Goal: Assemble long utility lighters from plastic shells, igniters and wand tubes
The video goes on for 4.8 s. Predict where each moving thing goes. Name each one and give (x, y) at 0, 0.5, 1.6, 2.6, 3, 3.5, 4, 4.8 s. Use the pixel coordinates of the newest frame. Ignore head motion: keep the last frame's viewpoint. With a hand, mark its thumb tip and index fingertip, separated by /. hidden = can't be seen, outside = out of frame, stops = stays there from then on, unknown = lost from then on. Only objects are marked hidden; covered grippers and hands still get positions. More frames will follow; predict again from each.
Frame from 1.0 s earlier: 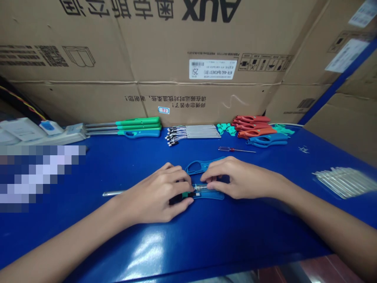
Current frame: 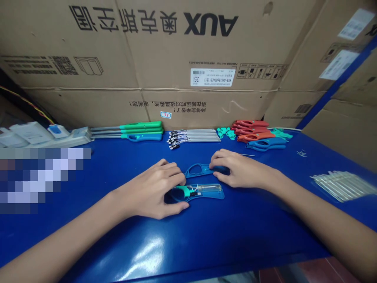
blue utility lighter body with metal wand: (187, 192) (188, 186) (185, 175) (185, 175) (186, 176) (187, 176) (186, 173) (188, 171)
blue plastic shell half: (206, 169) (200, 161) (198, 172) (197, 174) (197, 174) (198, 174) (200, 174) (199, 177)
left hand: (186, 204)/(183, 191) (188, 195)/(184, 185) (173, 172)/(174, 171) (168, 174)/(171, 173) (170, 174)/(173, 176) (171, 175)/(172, 179) (175, 167)/(177, 168) (175, 162)/(180, 165)
right hand: (215, 174)/(210, 172) (215, 164)/(206, 162) (206, 179)/(200, 166) (206, 182)/(201, 170) (207, 184)/(201, 170) (207, 185)/(203, 171) (205, 184)/(198, 173) (199, 194)/(188, 178)

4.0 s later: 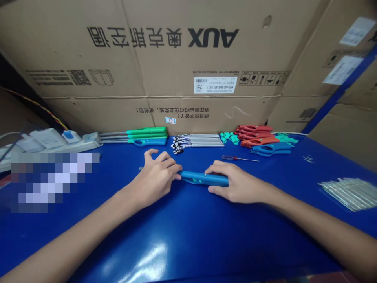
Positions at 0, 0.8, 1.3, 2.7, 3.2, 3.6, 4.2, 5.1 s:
blue utility lighter body with metal wand: (190, 178) (192, 176) (191, 175) (201, 185) (201, 186) (200, 185) (198, 185) (209, 162)
blue plastic shell half: (203, 179) (204, 182) (203, 181) (217, 183) (215, 184) (210, 184) (208, 183) (216, 165)
small green plastic collar: hidden hidden hidden hidden (216, 141) (206, 170) (182, 175) (156, 147)
left hand: (179, 171)/(181, 172) (180, 167)/(184, 169) (179, 167)/(183, 169) (192, 181)/(193, 183) (191, 183)/(192, 184) (192, 182)/(193, 178) (181, 175)/(185, 173) (155, 149)/(160, 144)
right hand: (209, 189)/(202, 178) (203, 199)/(192, 182) (202, 199)/(192, 181) (218, 142)/(218, 137) (220, 143)/(215, 144) (207, 169)/(198, 172) (198, 184)/(194, 168) (208, 165)/(210, 166)

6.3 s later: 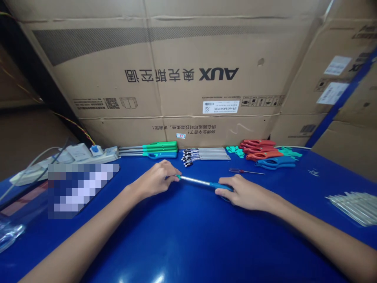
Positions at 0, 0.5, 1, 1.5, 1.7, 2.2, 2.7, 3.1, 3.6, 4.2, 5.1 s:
blue utility lighter body with metal wand: (218, 186) (229, 193) (222, 200) (220, 206) (219, 206) (220, 209) (223, 213) (223, 213) (220, 205) (206, 186) (205, 191)
blue plastic shell half: (226, 189) (245, 200) (241, 210) (238, 214) (238, 215) (239, 219) (243, 224) (244, 222) (239, 214) (217, 191) (215, 197)
small green plastic collar: (178, 178) (182, 173) (198, 188) (206, 196) (205, 198) (206, 201) (208, 204) (207, 200) (206, 195) hidden hidden
left hand: (178, 176)/(181, 179) (177, 170)/(186, 174) (192, 185)/(201, 187) (201, 193)/(210, 196) (201, 194)/(210, 198) (203, 198)/(215, 196) (201, 198)/(216, 199) (202, 200)/(217, 203) (200, 190)/(211, 192) (196, 185)/(203, 176) (193, 185)/(199, 185)
right hand: (215, 190)/(224, 194) (220, 186)/(226, 199) (211, 195)/(224, 207) (207, 200)/(214, 208) (208, 203)/(212, 210) (210, 206)/(215, 214) (208, 210)/(214, 216) (209, 206)/(220, 217) (210, 203)/(213, 207) (221, 210)/(202, 188) (218, 214)/(203, 198)

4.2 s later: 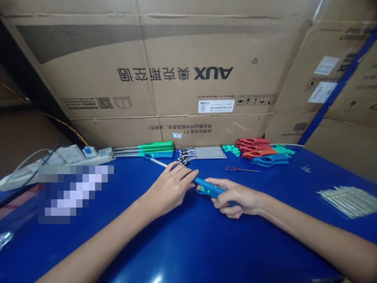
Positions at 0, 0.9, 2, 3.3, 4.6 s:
blue utility lighter body with metal wand: (202, 185) (202, 191) (198, 194) (193, 208) (188, 199)
left hand: (193, 185)/(199, 175) (190, 184)/(196, 185) (194, 194)/(193, 195) (181, 211)/(195, 202) (204, 205)/(203, 196)
right hand: (218, 208)/(198, 187) (214, 212)/(200, 197) (298, 153)/(303, 150) (258, 150)/(260, 152) (225, 199)/(216, 201)

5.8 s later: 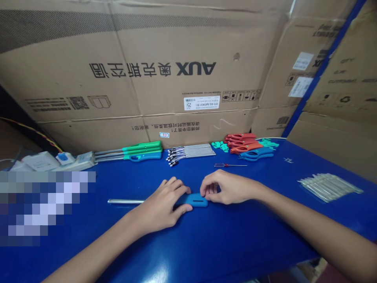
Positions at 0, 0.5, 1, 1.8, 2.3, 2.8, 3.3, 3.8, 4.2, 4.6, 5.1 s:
right hand: (209, 198)/(202, 201) (205, 199)/(205, 200) (197, 194)/(203, 199) (202, 196)/(205, 199) (197, 196)/(204, 198) (205, 196)/(206, 199) (205, 197)/(205, 201) (201, 194)/(205, 197) (203, 195)/(205, 201) (204, 196)/(206, 198) (215, 167)/(214, 166)

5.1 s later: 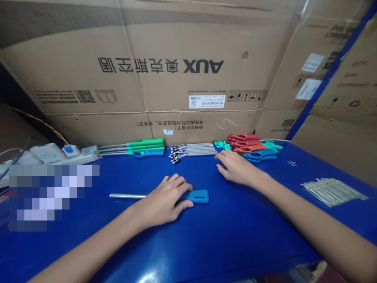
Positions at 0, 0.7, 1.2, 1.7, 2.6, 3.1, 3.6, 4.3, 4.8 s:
small red-handled screwdriver: (224, 165) (210, 167) (209, 169) (209, 169) (206, 172) stops
right hand: (217, 166)/(216, 165) (211, 160)/(211, 158) (208, 165)/(208, 162) (209, 170)/(207, 164) (198, 180)/(212, 177) (204, 177)/(202, 154) (208, 176)/(203, 155) (210, 175)/(205, 158) (208, 177)/(203, 156)

